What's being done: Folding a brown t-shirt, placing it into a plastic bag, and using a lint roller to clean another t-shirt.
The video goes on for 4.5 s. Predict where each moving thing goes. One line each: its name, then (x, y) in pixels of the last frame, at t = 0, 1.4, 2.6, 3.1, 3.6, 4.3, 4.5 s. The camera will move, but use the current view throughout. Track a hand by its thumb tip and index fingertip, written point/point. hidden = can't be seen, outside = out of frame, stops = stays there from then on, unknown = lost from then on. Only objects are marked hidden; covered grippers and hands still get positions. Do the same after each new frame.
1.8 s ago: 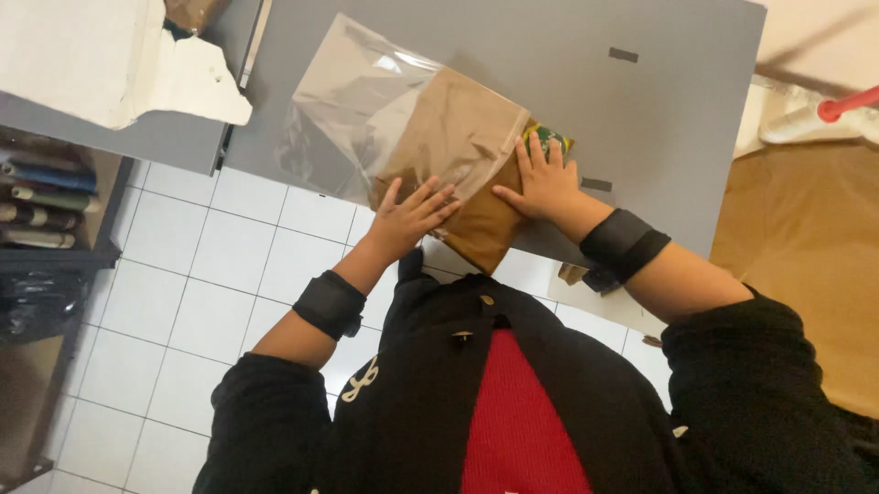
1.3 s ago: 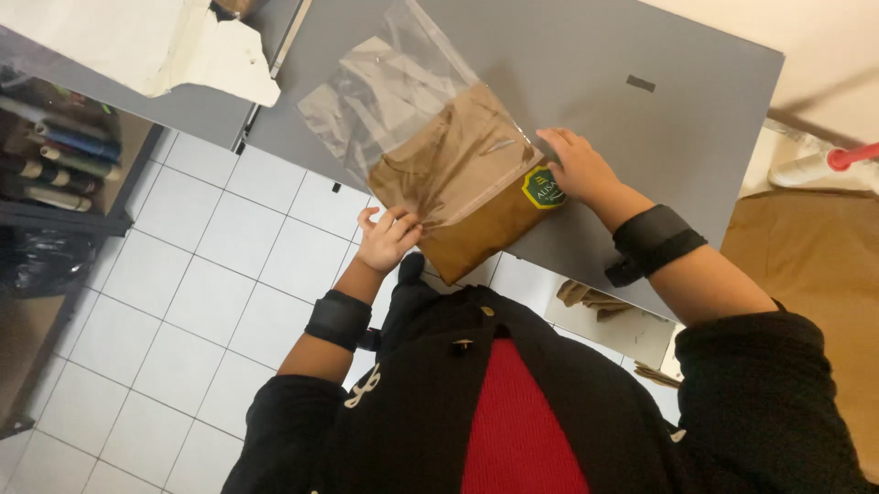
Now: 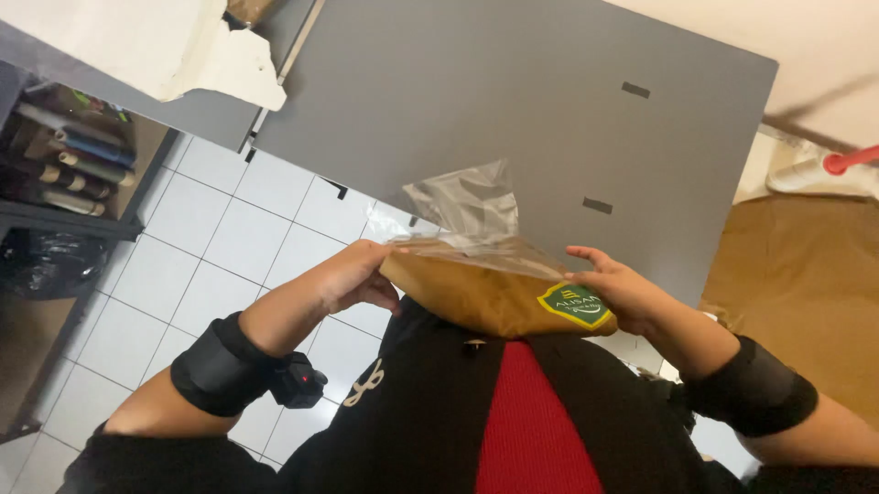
folded brown t-shirt: (492, 291) (516, 106) (509, 158) (495, 172) (494, 177) (528, 221) (530, 217)
clear plastic bag: (470, 226) (531, 74) (504, 176) (506, 186) (512, 186) (553, 225) (555, 218)
left hand: (401, 243)/(414, 268) outside/(452, 19) (422, 178)/(417, 181) (436, 289)/(433, 295) (409, 193)/(403, 174) (474, 142)/(466, 137) (474, 137)/(467, 129)
right hand: (570, 274)/(566, 252) (689, 64)/(668, 71) (588, 248)/(590, 230) (647, 188)/(654, 159) (608, 285)/(614, 274) (644, 179)/(650, 184) (678, 152)/(670, 160)

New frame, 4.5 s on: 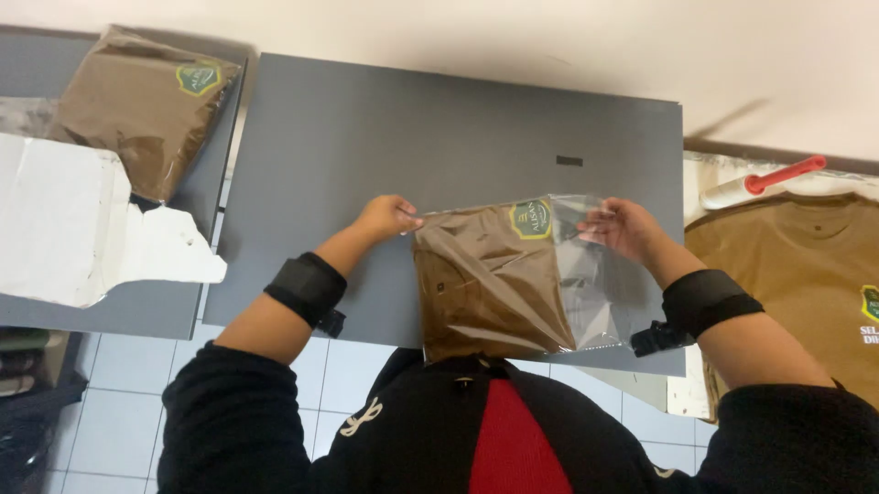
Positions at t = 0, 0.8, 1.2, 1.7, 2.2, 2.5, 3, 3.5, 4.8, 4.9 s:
folded brown t-shirt: (490, 281) (489, 281) (493, 279) (492, 280) (483, 267) (479, 261) (435, 266) (434, 264) (446, 295) (449, 300)
clear plastic bag: (514, 277) (516, 281) (517, 278) (515, 281) (503, 271) (496, 263) (451, 267) stops
left hand: (419, 221)/(410, 213) (409, 213)/(410, 215) (444, 210)/(434, 198) (450, 214)/(449, 208) (449, 213)/(468, 189) (443, 229)/(463, 193) (503, 203)/(500, 187) (502, 192)/(497, 187) (315, 226)/(308, 217) (327, 221)/(330, 212)
right hand: (608, 200)/(602, 209) (553, 230)/(559, 231) (552, 223)/(568, 222) (564, 238)/(569, 217) (565, 261)/(565, 218) (544, 272)/(542, 223) (532, 370)/(521, 333) (522, 351)/(522, 336) (578, 255)/(556, 252) (579, 238)/(552, 246)

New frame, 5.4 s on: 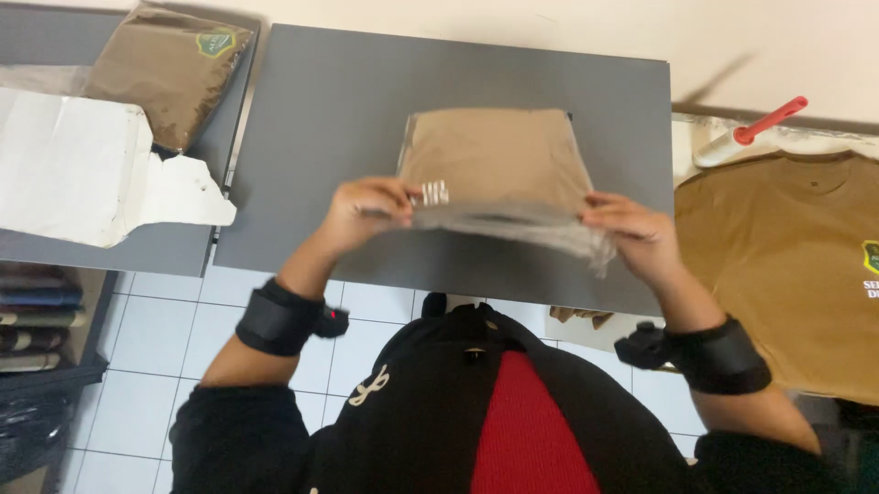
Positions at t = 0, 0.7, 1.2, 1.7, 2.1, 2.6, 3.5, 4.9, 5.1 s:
folded brown t-shirt: (494, 162) (480, 198) (468, 217) (449, 222) (455, 237) (462, 237) (464, 238) (403, 232) (376, 186)
clear plastic bag: (497, 178) (481, 220) (467, 237) (451, 228) (455, 240) (462, 238) (464, 240) (401, 230) (374, 181)
left hand: (409, 225)/(402, 215) (405, 284)/(414, 280) (403, 298)/(412, 290) (394, 266)/(401, 267) (393, 269)/(400, 267) (396, 243)/(399, 246) (409, 246)/(391, 251) (313, 228)/(326, 226) (190, 246)/(193, 234)
right hand: (601, 231)/(588, 220) (550, 300)/(545, 292) (549, 310)/(545, 303) (549, 264)/(542, 270) (551, 263)/(551, 270) (549, 256)/(552, 268) (494, 280)/(500, 261) (489, 236)/(484, 209) (463, 155)/(457, 137)

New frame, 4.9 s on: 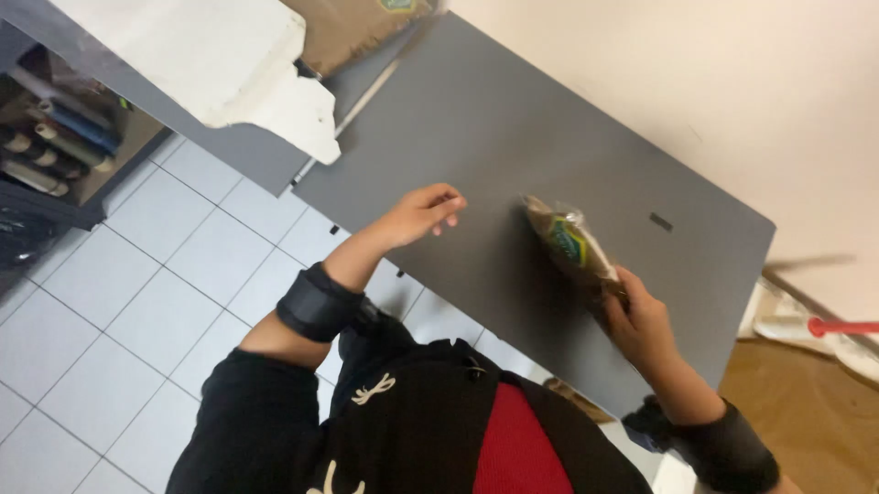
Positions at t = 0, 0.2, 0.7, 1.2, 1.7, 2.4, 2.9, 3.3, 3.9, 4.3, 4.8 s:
folded brown t-shirt: (574, 254) (584, 202) outside outside outside outside outside (394, 9) (394, 9) hidden hidden
clear plastic bag: (574, 251) (585, 198) outside outside outside outside outside (394, 9) (394, 9) hidden hidden
left hand: (458, 202)/(464, 206) (339, 157)/(344, 148) (243, 141)/(232, 131) (236, 127)/(213, 114) (240, 129)/(218, 113) (240, 128)/(218, 113) (239, 131)/(217, 113) (232, 133)/(219, 115) (440, 250)/(451, 230) (510, 343)/(542, 313) (601, 420)/(634, 375)
right hand: (608, 294)/(614, 268) (629, 213)/(629, 194) outside (442, 31)/(446, 34) (439, 39)/(454, 40) (441, 38)/(452, 52) (457, 38)/(469, 23) (507, 110)/(522, 97) (583, 493)/(605, 486) outside outside

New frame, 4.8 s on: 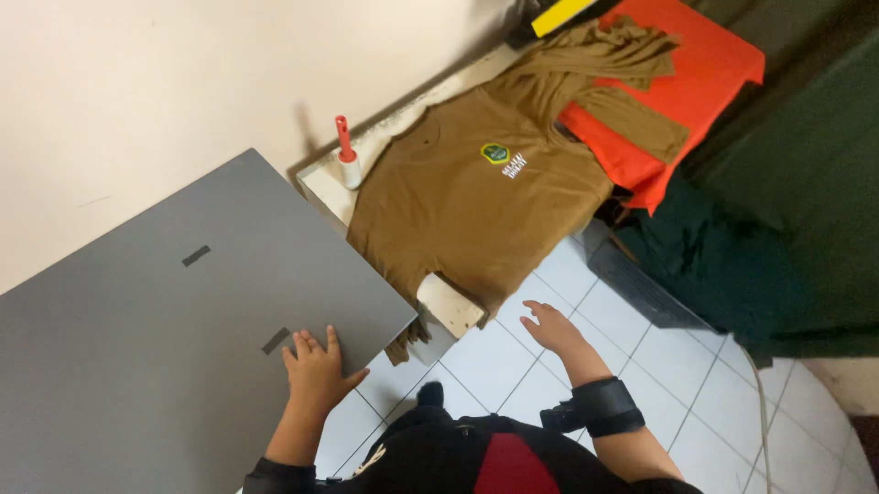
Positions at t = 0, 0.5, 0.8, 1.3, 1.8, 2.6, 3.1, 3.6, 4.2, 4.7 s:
brown long-sleeved t-shirt: (474, 199) (474, 199) (474, 199) (474, 199) (474, 199) (474, 199) (528, 159) (533, 167) (537, 163) (541, 152)
left hand: (364, 367)/(326, 324) (396, 322)/(368, 310) (393, 303)/(378, 294) (400, 292)/(392, 294) (397, 297)/(392, 299) (483, 115)/(473, 108) (492, 75)/(477, 61) (489, 98)/(481, 80) (492, 97)/(480, 74) (478, 119)/(469, 104)
right hand: (524, 320)/(526, 303) (551, 223)/(552, 210) (554, 149)/(552, 133) (516, 87)/(498, 64) (515, 93)/(509, 71) (516, 75)/(513, 73) (519, 71)/(503, 44) (509, 74)/(497, 60) (507, 73)/(498, 67) (543, 61)/(519, 60)

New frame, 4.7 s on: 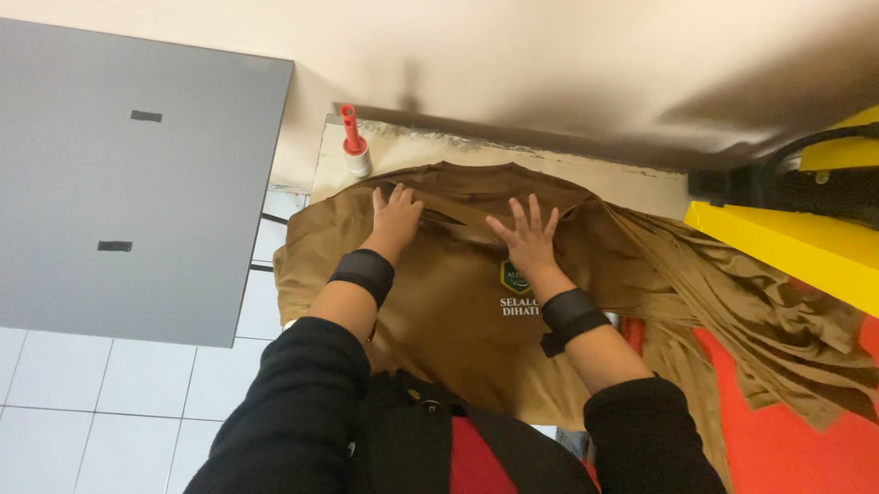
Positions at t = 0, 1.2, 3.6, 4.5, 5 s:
brown long-sleeved t-shirt: (453, 302) (434, 436) outside outside outside
lint roller with red handle: (354, 143) (354, 143) (354, 143) (354, 143) (351, 182)
left hand: (412, 221)/(419, 200) (295, 428)/(304, 408) outside outside outside
right hand: (525, 233)/(495, 210) (562, 441)/(551, 420) unknown

